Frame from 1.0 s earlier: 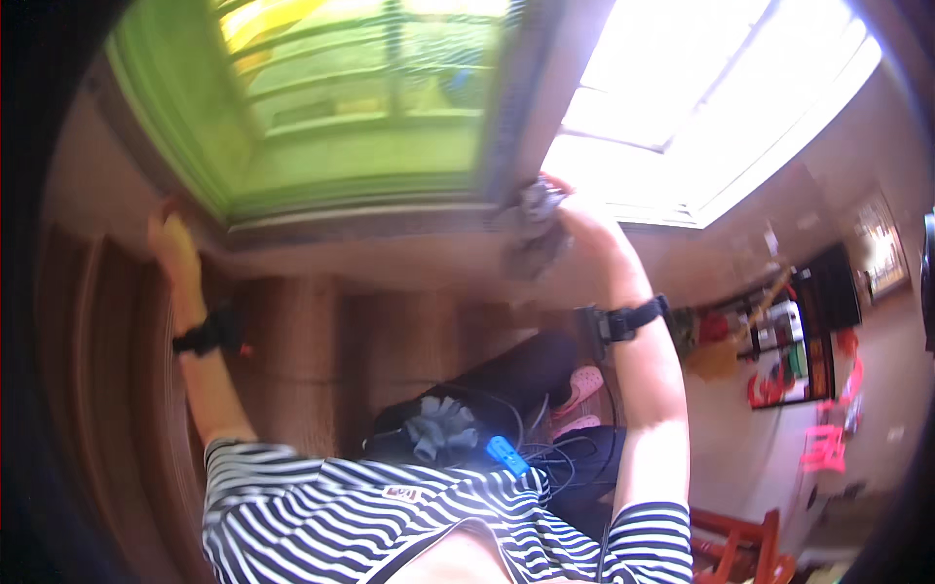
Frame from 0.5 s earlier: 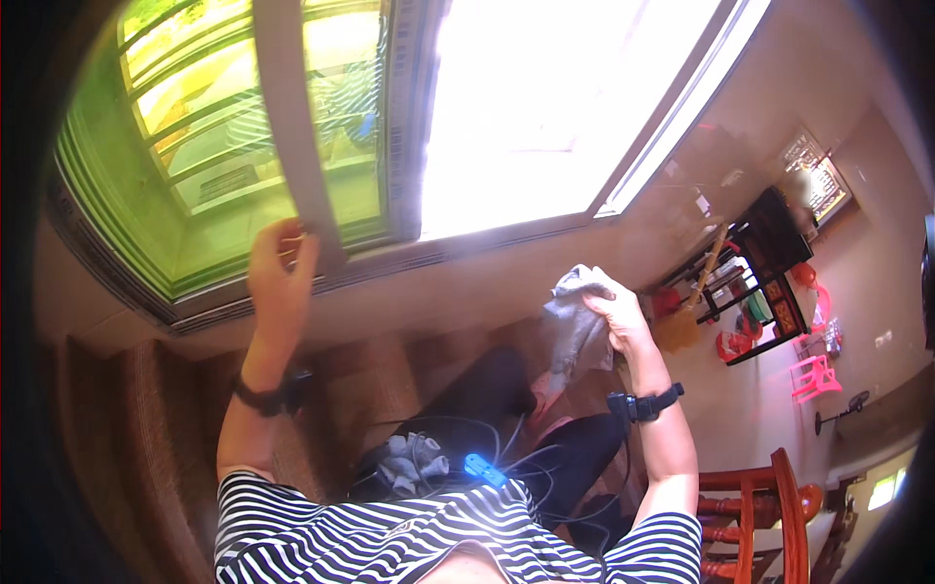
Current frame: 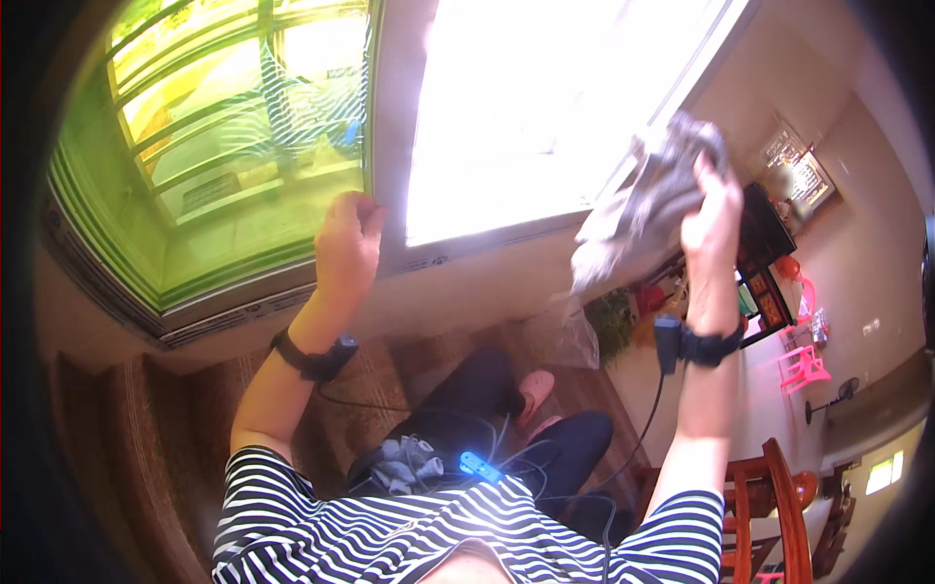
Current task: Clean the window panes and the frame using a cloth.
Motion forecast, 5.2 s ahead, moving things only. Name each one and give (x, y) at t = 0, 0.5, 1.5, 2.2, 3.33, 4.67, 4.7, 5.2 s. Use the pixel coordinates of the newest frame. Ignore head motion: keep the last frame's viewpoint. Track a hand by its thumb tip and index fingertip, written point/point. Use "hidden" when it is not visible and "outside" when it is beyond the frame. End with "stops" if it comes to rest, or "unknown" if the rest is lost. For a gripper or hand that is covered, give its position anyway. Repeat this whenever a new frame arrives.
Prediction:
gray cleaning cloth: (650, 197) (570, 81) (415, 41) outside (398, 194) (689, 71) (685, 76) (652, 152)
sliding window screen panel: (533, 102) (524, 95) (574, 40) outside (574, 8) (498, 109) (496, 111) (493, 137)
left hand: (380, 210)/(366, 208) (376, 218)/(360, 215) (382, 213)/(366, 208) (383, 221)/(370, 215) (334, 205)/(330, 197) (373, 211)/(344, 186) (373, 213)/(343, 186) (376, 205)/(350, 184)
right hand: (700, 153)/(697, 136) (540, 112)/(539, 66) (432, 56)/(387, 14) unknown

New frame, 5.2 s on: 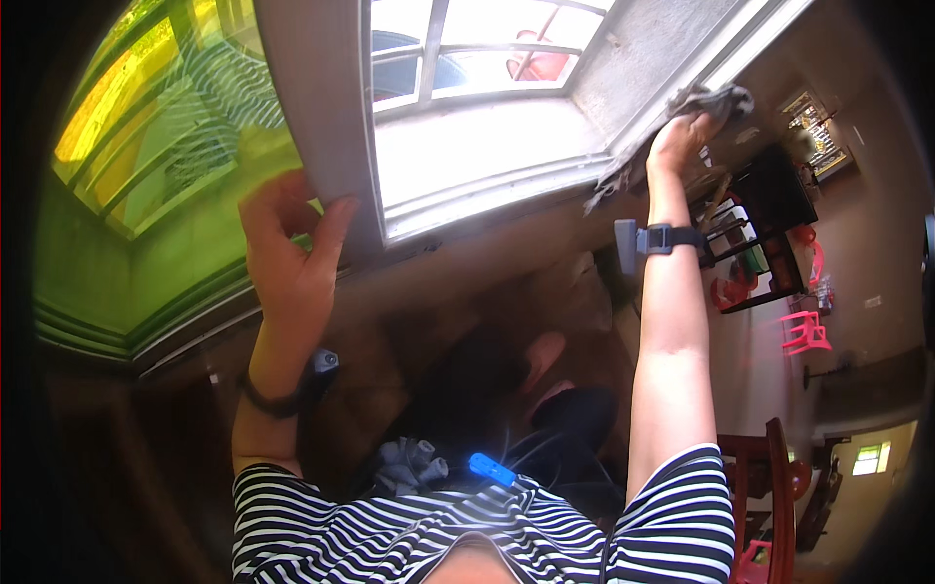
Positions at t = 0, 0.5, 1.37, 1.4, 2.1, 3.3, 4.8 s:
gray cleaning cloth: (698, 114) (611, 209) (407, 295) (431, 287) (508, 246) (270, 315) (189, 349)
sliding window screen panel: (504, 88) (497, 112) (541, 89) stops
left hand: (342, 204)/(302, 180) (356, 198)/(312, 175) (286, 263)/(264, 231) (274, 275)/(252, 245) (293, 330)/(284, 308) (249, 338)/(253, 315) (182, 358)/(165, 341)
right hand: (697, 108)/(711, 95) (605, 186)/(601, 174) (438, 263)/(430, 262) (459, 251)/(453, 251) (540, 221)/(530, 216) (612, 303)/(607, 291) (608, 330)/(605, 322)

